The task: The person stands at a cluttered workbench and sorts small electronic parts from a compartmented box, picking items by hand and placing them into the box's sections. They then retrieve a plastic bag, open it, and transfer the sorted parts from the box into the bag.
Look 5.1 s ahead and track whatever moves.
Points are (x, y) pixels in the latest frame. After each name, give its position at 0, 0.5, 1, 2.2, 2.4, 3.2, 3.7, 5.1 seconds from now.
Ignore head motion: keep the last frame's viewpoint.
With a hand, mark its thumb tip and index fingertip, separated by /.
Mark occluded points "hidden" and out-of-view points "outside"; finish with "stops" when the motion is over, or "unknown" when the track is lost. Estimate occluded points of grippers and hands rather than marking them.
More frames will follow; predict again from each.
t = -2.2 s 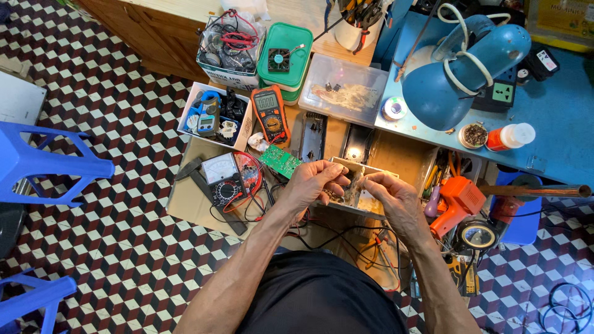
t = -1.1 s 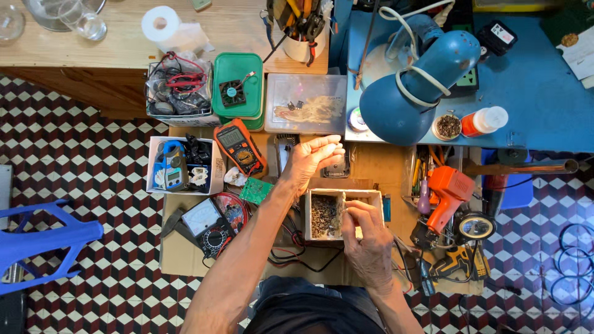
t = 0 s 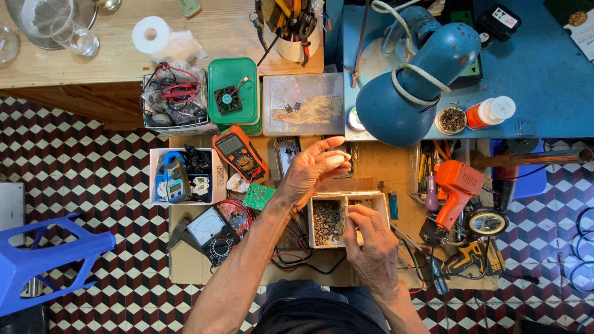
thin pale stick: hidden hidden hidden hidden hidden (368, 228) (370, 222) (412, 225)
left hand: (336, 158)/(340, 142) (336, 158)/(345, 143) (333, 153)/(347, 147) (329, 155)/(340, 152) (331, 163)/(339, 161) (311, 205)/(321, 204) (310, 205)/(321, 203) (324, 257)/(313, 193)
right hand: (348, 221)/(351, 216) (347, 221)/(350, 214) (348, 220)/(351, 214) (349, 220)/(353, 216) (363, 225)/(366, 220) (382, 222)/(376, 214) (381, 216)/(374, 208) (416, 232)/(405, 225)

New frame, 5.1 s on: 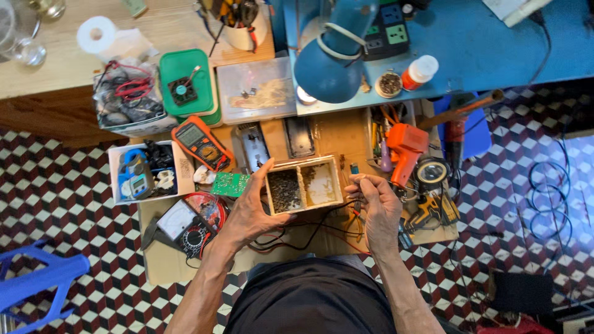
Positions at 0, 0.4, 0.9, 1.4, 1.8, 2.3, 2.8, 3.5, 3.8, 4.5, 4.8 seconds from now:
white two-compartment parts box: (303, 186) (304, 189) (306, 188) (303, 183) (300, 178) (233, 212) (223, 213) (220, 195) (241, 189) (289, 191) (301, 178)
thin pale stick: (362, 176) (364, 193) hidden hidden hidden hidden hidden hidden hidden (322, 177) (324, 154)
left hand: (287, 218)/(269, 160) (292, 225)/(267, 162) (291, 223)/(264, 159) (279, 189)/(263, 172) (265, 188)/(264, 178) (215, 240)/(204, 220) (228, 243)/(218, 229) (189, 219)/(214, 213) (214, 205)/(218, 191) (271, 186)/(266, 174) (275, 190)/(262, 189)
right hand: (366, 181)/(356, 178) (383, 195)/(373, 192) (379, 210)/(384, 199) (377, 187)/(384, 169) (356, 172)/(356, 153) (313, 175)/(306, 165) (267, 222)/(266, 213) (260, 208)/(256, 176) (279, 203)/(278, 172) (322, 194)/(321, 179) (329, 168)/(326, 165)

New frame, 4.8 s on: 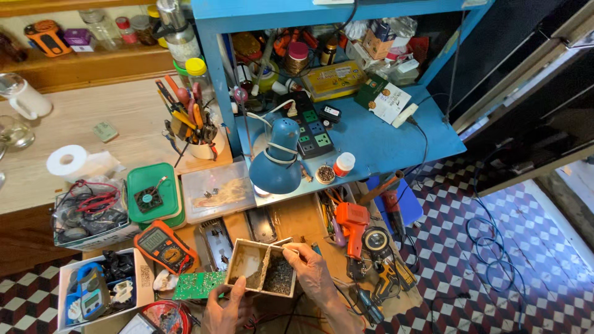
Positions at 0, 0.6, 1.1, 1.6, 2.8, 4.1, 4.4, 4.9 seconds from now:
left hand: (240, 285)/(227, 287) (229, 261)/(227, 253) (233, 258)/(220, 252) (296, 266)/(292, 263) (472, 252)/(472, 255) unknown
right hand: (287, 254)/(285, 252) (296, 237)/(295, 225) (287, 255)/(291, 242) (331, 256)/(333, 249) (489, 259)/(483, 248) outside unknown

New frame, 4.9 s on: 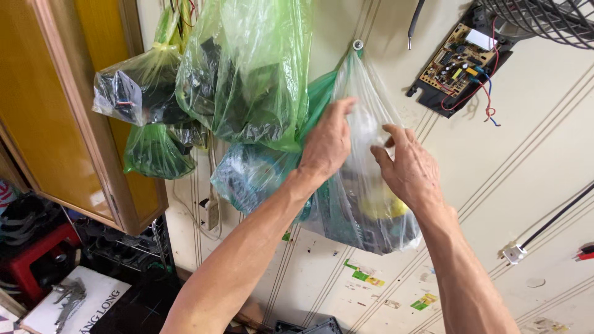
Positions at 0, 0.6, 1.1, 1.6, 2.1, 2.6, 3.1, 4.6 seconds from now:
small translucent plastic bag: hidden hidden hidden hidden (334, 230) (359, 277) (331, 297) outside
crumpled white plastic bag: (364, 135) (364, 135) (351, 151) (351, 148) (331, 215) (348, 267) (316, 292) outside
left hand: (344, 121)/(350, 98) (363, 117)/(372, 110) (342, 120)/(335, 134) (348, 120)/(338, 121) (316, 267)/(323, 257) (332, 278)/(308, 245) (274, 261)/(284, 254) outside
right hand: (378, 150)/(385, 134) (401, 144)/(403, 145) (394, 145)/(397, 144) (389, 160)/(390, 159) (361, 235)/(356, 219) (379, 281)/(371, 261) (350, 320)/(348, 319) (231, 332)/(226, 325)

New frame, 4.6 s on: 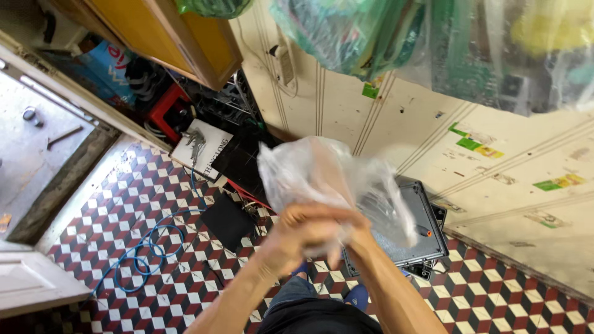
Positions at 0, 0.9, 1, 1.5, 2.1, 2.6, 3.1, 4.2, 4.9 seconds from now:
small translucent plastic bag: (382, 199) (380, 205) (356, 199) (362, 130) hidden hidden hidden outside outside
crumpled white plastic bag: (304, 179) (255, 125) (296, 131) (396, 3) outside outside outside hidden hidden
left hand: (332, 228)/(354, 218) (322, 140)/(335, 127) (327, 157)/(366, 162) (371, 69)/(371, 36) outside outside outside (527, 60)/outside outside
right hand: (311, 177)/(306, 170) (398, 171)/(370, 176) (386, 167)/(357, 165) (385, 109)/(374, 87) outside outside outside outside outside

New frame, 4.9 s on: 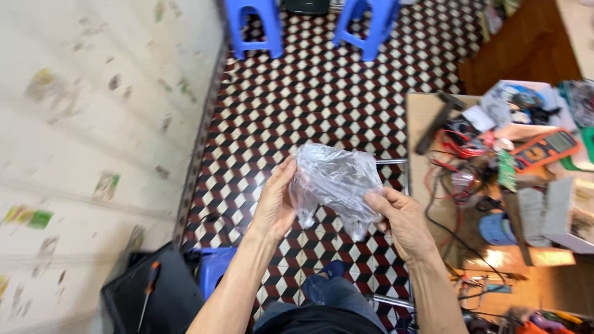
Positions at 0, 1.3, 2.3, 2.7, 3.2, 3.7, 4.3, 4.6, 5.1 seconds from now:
white two-compartment parts box: (575, 213) (575, 213) (575, 213) (575, 213) (575, 213) (575, 213) (575, 213) (575, 213) (571, 243)
small translucent plastic bag: (336, 186) (514, 204) outside outside outside (573, 268) (585, 279) (560, 284) (553, 267)
left hand: (290, 167)/(296, 162) (502, 178)/(501, 185) outside outside (583, 191)/(590, 198) (550, 212)/(558, 214) (567, 223)/(567, 225) (558, 215)/(566, 215) (523, 209)/(550, 213)
right hand: (370, 197)/(366, 198) (522, 223)/(544, 228) (592, 181)/outside (570, 180)/outside outside (533, 309)/(527, 307) (542, 312)/(528, 309) (520, 307)/(510, 302) (512, 304)/(501, 297)

